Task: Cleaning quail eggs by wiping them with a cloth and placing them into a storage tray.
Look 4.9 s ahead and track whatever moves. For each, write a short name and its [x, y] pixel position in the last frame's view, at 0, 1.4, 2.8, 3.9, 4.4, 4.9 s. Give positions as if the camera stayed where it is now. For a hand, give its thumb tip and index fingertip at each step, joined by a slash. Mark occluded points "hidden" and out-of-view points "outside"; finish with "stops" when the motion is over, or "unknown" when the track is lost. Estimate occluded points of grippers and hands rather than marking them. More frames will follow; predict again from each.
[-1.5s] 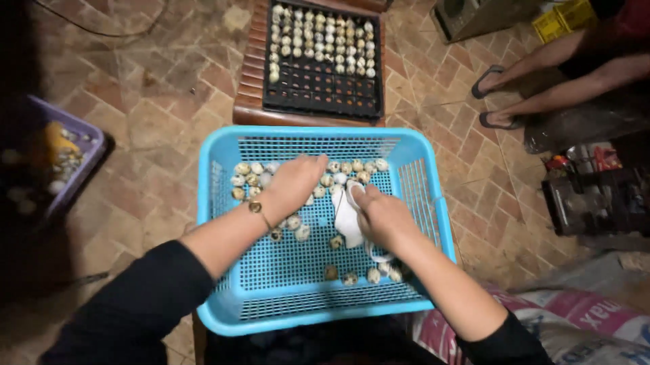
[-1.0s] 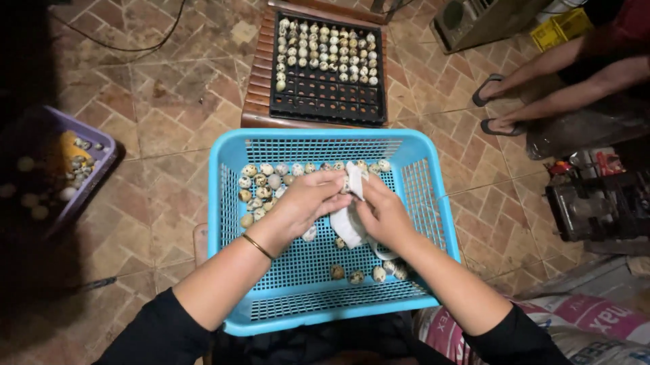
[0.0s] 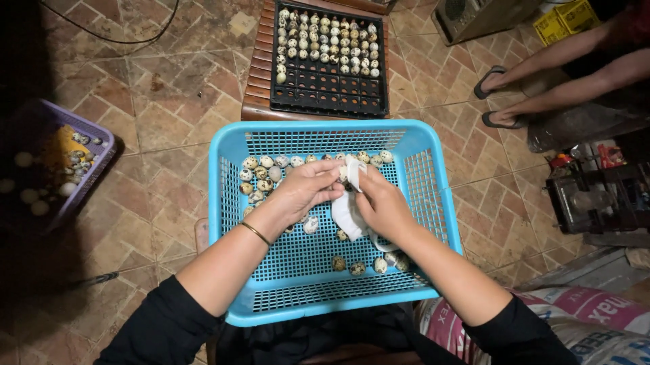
right hand: [356, 191]/[346, 171] [356, 190]/[346, 177] [348, 201]/[340, 184] [347, 202]/[334, 186] [348, 202]/[339, 183] [352, 197]/[344, 177]

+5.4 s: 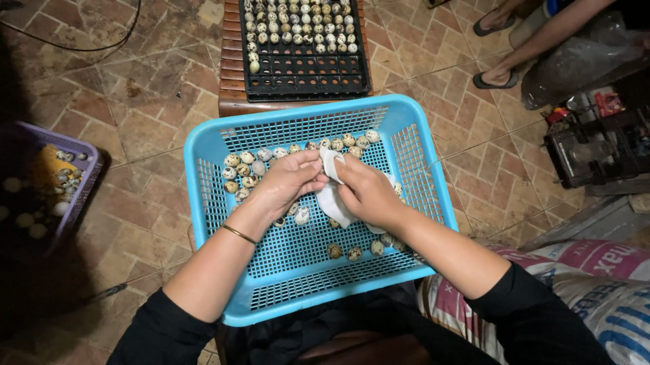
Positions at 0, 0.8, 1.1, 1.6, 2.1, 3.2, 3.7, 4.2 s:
left hand: [322, 163]/[324, 155] [318, 155]/[320, 143] [321, 161]/[325, 149] [317, 157]/[321, 146] [322, 155]/[326, 144] [315, 154]/[321, 138] [319, 160]/[314, 123] [315, 149]/[320, 133]
right hand: [336, 182]/[326, 172] [334, 186]/[326, 169] [340, 174]/[328, 157] [336, 176]/[327, 159] [340, 177]/[330, 160] [340, 178]/[327, 164] [343, 175]/[331, 159] [342, 180]/[327, 163]

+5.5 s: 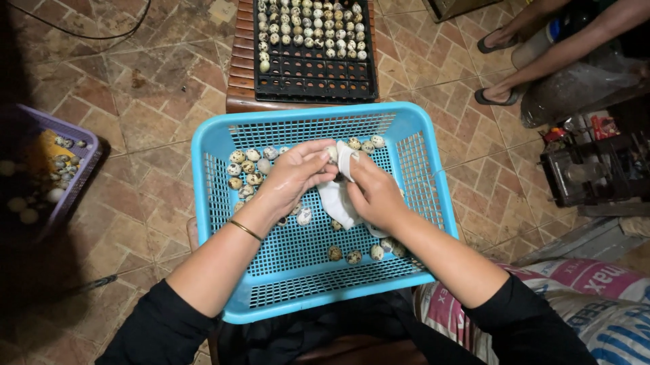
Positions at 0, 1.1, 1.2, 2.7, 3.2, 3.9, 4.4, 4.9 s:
right hand: [347, 179]/[338, 160] [343, 185]/[336, 170] [342, 188]/[334, 173] [341, 187]/[333, 170] [344, 184]/[335, 169] [346, 177]/[336, 156] stops

